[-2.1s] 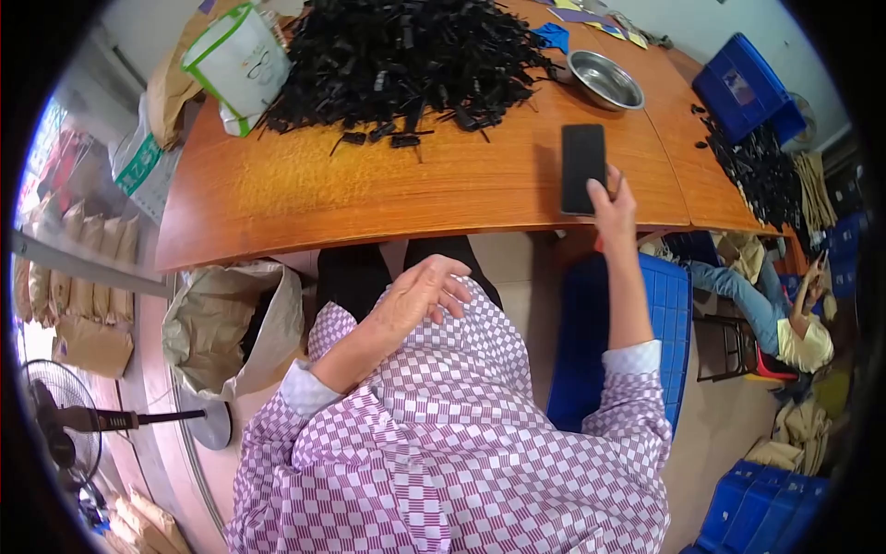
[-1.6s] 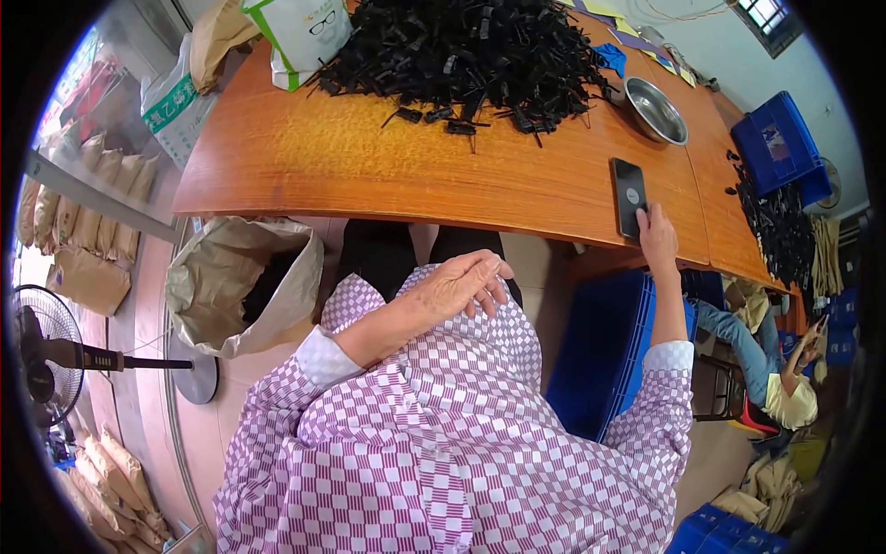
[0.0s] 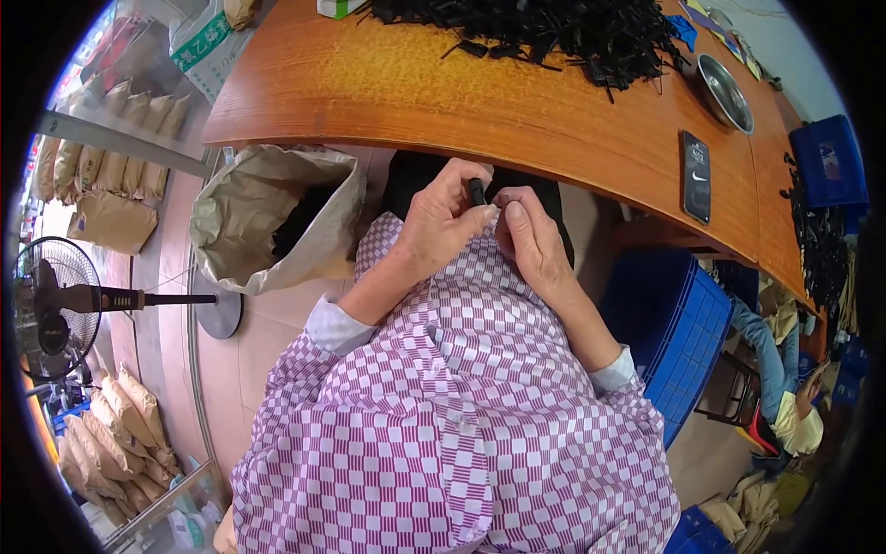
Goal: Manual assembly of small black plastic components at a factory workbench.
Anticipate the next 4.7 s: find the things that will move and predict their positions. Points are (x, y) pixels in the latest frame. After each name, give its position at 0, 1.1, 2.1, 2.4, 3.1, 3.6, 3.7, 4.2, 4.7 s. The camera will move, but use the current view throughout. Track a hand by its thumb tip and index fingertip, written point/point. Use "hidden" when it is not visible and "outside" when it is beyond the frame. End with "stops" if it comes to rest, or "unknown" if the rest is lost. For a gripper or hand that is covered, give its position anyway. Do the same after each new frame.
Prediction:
red-handled trimming knife: hidden hidden (543, 242) (543, 235) (523, 257) hidden hidden hidden hidden
small black plastic part: (476, 193) (480, 209) (514, 227) (507, 224) (506, 199) (511, 211) (498, 196) (489, 198) (487, 204)
left hand: (493, 213)/(487, 175) (478, 213)/(485, 192) (509, 229)/(533, 204) (514, 239)/(532, 202) (501, 214)/(516, 174) (508, 219)/(527, 191) (497, 215)/(510, 188) (487, 212)/(497, 185) (487, 215)/(497, 191)
right hand: (511, 204)/(499, 207) (491, 220)/(490, 221) (527, 216)/(509, 205) (517, 219)/(506, 210) (519, 208)/(493, 202) (534, 214)/(521, 199) (595, 194)/(614, 167) (684, 163)/(719, 158) (682, 162)/(713, 153)

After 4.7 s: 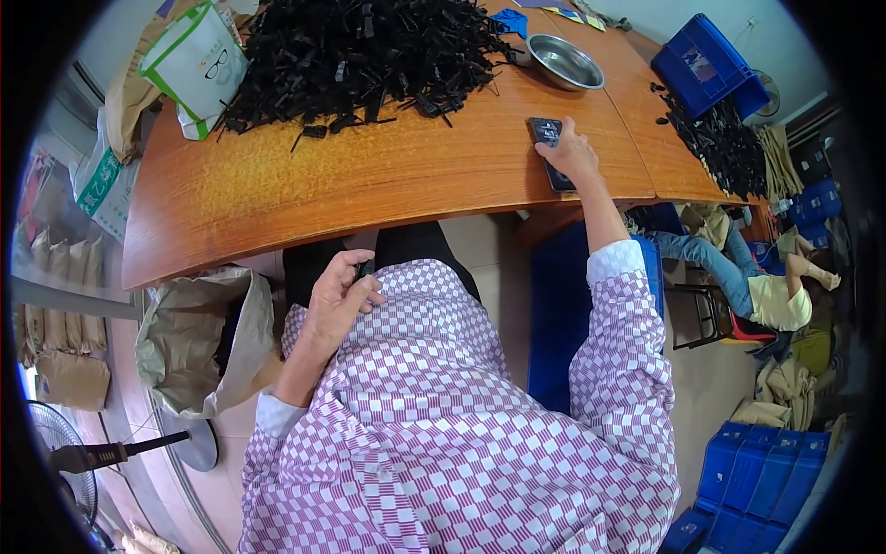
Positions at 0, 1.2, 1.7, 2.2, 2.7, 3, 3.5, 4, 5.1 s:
small black plastic part: hidden (436, 108) (376, 186) (365, 291) (351, 268) (349, 270) (348, 279) (353, 272) (347, 277)
left hand: (367, 280)/(369, 255) (220, 313)/(210, 295) (314, 247)/(337, 225) (322, 284)/(368, 258) (361, 286)/(348, 248) (356, 283)/(348, 252) (355, 286)/(353, 257) (354, 285)/(350, 250) (334, 282)/(338, 251)
right hand: (540, 146)/(567, 123) (446, 117)/(455, 106) (396, 191)/(380, 171) (389, 280)/(365, 270) (369, 268)/(357, 262) (356, 278)/(345, 265) (357, 280)/(341, 267) (362, 279)/(344, 265) (359, 255)/(353, 257)

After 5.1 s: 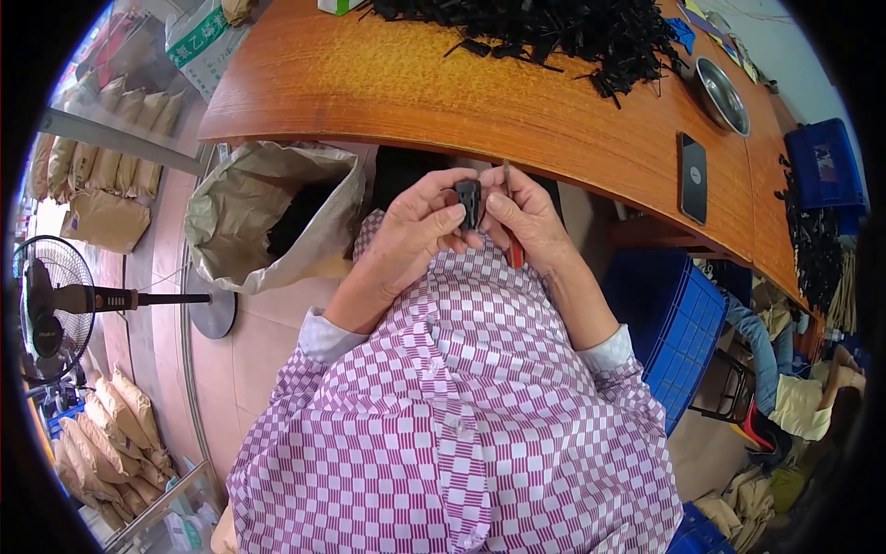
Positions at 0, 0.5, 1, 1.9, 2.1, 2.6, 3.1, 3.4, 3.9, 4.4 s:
red-handled trimming knife: (511, 222) (513, 230) (491, 219) (486, 216) (482, 201) (504, 182) (526, 164) (493, 190) (432, 193) hidden
small black plastic part: (469, 204) (474, 214) (461, 207) (468, 208) (435, 185) hidden hidden hidden hidden hidden
small black plastic part: hidden hidden hidden hidden hidden (531, 53) (473, 118) (455, 159) (389, 165) (349, 182)
left hand: (456, 204)/(470, 174) (482, 226)/(486, 188) (462, 217)/(459, 192) (463, 214)/(462, 194) (447, 192)/(433, 175) (275, 219)/(263, 204) (475, 146)/(455, 87) (451, 174)/(442, 122) (400, 181)/(382, 146) (362, 192)/(348, 172)
right hand: (493, 187)/(483, 186) (482, 216)/(483, 218) (484, 206)/(479, 220) (480, 217)/(478, 224) (476, 207)/(478, 206) (532, 61)/(544, 56) (501, 127)/(509, 145) (465, 152)/(473, 174) (404, 157)/(407, 175) (356, 183)/(366, 188)

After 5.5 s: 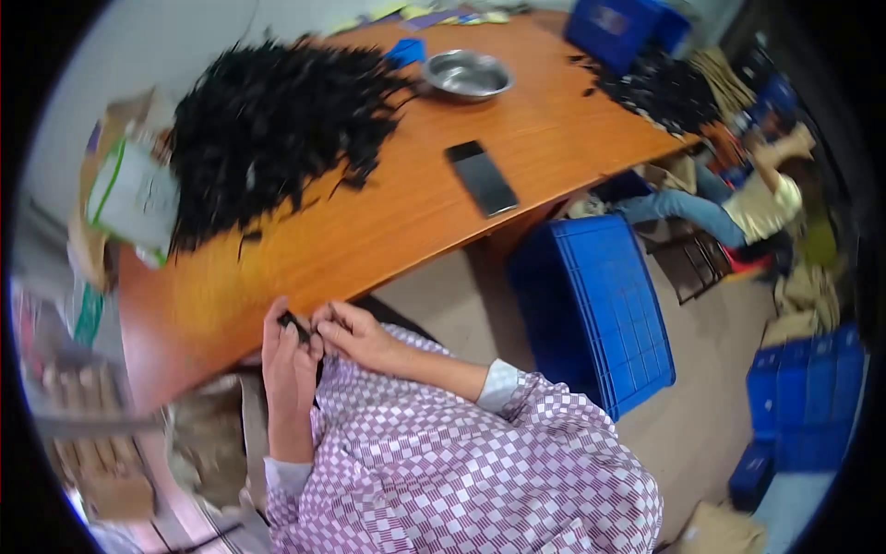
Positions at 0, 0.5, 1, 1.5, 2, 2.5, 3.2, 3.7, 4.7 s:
red-handled trimming knife: hidden (387, 291) (410, 283) (405, 291) (400, 294) (378, 312) (345, 338) (349, 348) hidden
small black plastic part: (293, 327) (343, 282) (372, 289) (372, 302) (370, 301) (342, 303) (304, 304) (312, 312) hidden
left hand: (294, 324)/(286, 299) (340, 278)/(347, 248) (368, 282)/(377, 254) (366, 298)/(375, 264) (365, 296)/(373, 270) (372, 309)/(368, 269) (312, 319)/(295, 291) (315, 325)/(303, 297) (194, 400)/(177, 383)
right hand: (323, 322)/(314, 317) (357, 260)/(352, 261) (373, 269)/(363, 270) (365, 278)/(358, 281) (363, 278)/(350, 281) (367, 292)/(370, 287) (318, 309)/(303, 303) (319, 319)/(307, 312) (321, 190)/(323, 178)

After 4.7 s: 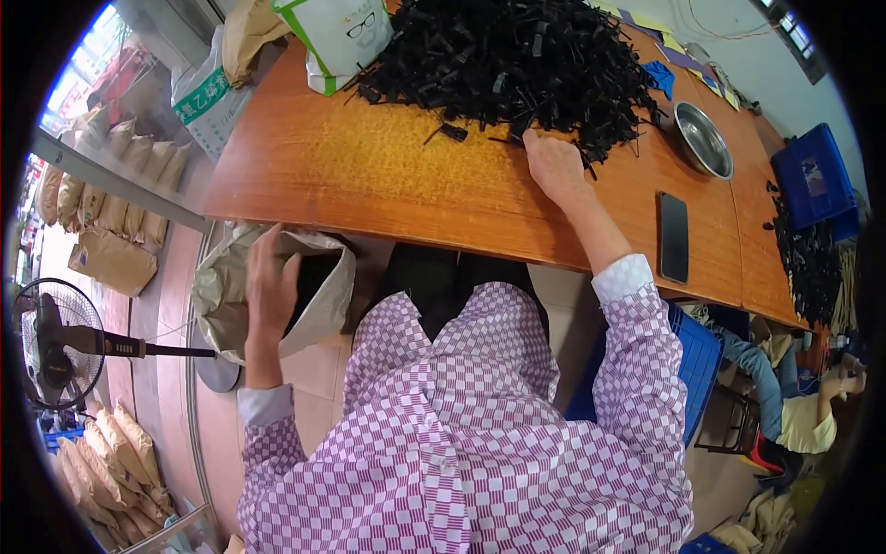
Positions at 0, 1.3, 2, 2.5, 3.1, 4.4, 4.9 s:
red-handled trimming knife: hidden hidden (498, 319) (497, 324) (500, 320) (483, 300) (467, 290)
small black plastic part: (518, 133) (469, 268) (485, 278) (491, 284) (464, 267) (460, 297) (444, 291)
left hand: (278, 256)/(272, 229) (474, 274)/(478, 243) (477, 279)/(488, 249) (480, 287)/(492, 261) (456, 265)/(458, 236) (465, 301)/(467, 271) (456, 294)/(453, 270)
right hand: (530, 151)/(537, 142) (484, 303)/(486, 285) (497, 280)/(479, 257) (494, 283)/(473, 264) (485, 280)/(473, 270) (485, 294)/(479, 308) (466, 290)/(465, 296)

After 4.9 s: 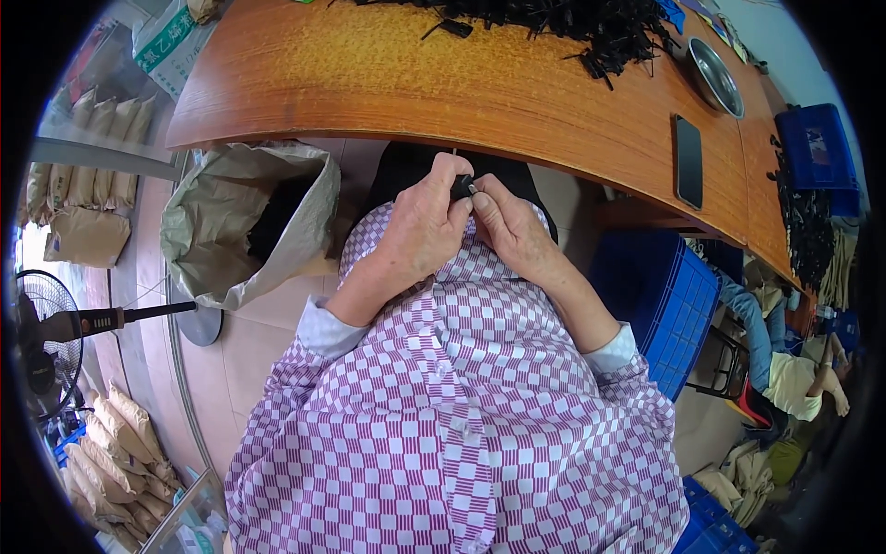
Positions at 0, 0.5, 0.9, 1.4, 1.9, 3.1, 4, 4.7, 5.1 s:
red-handled trimming knife: (478, 197) hidden hidden hidden hidden (460, 207) (518, 206) (513, 212) (499, 206)
small black plastic part: (461, 188) (397, 165) (254, 208) hidden hidden hidden hidden hidden hidden
small black plastic part: (454, 28) (454, 28) (464, 32) (450, 157) (478, 216) (446, 199) (460, 175) (474, 205) (460, 197)
left hand: (464, 202)/(462, 173) (405, 178)/(395, 153) (257, 213)/(244, 195) (420, 149)/(455, 140) (470, 205)/(492, 194) (451, 210)/(446, 177) (458, 177)/(459, 145) (483, 223)/(495, 178) (464, 219)/(470, 171)
right hand: (477, 196)/(473, 205) (413, 166)/(411, 177) (467, 39)/(482, 25) (475, 157)/(464, 135) (502, 213)/(485, 192) (461, 212)/(460, 211) (493, 192)/(479, 183) (478, 203)/(472, 195) (453, 197)/(452, 183)

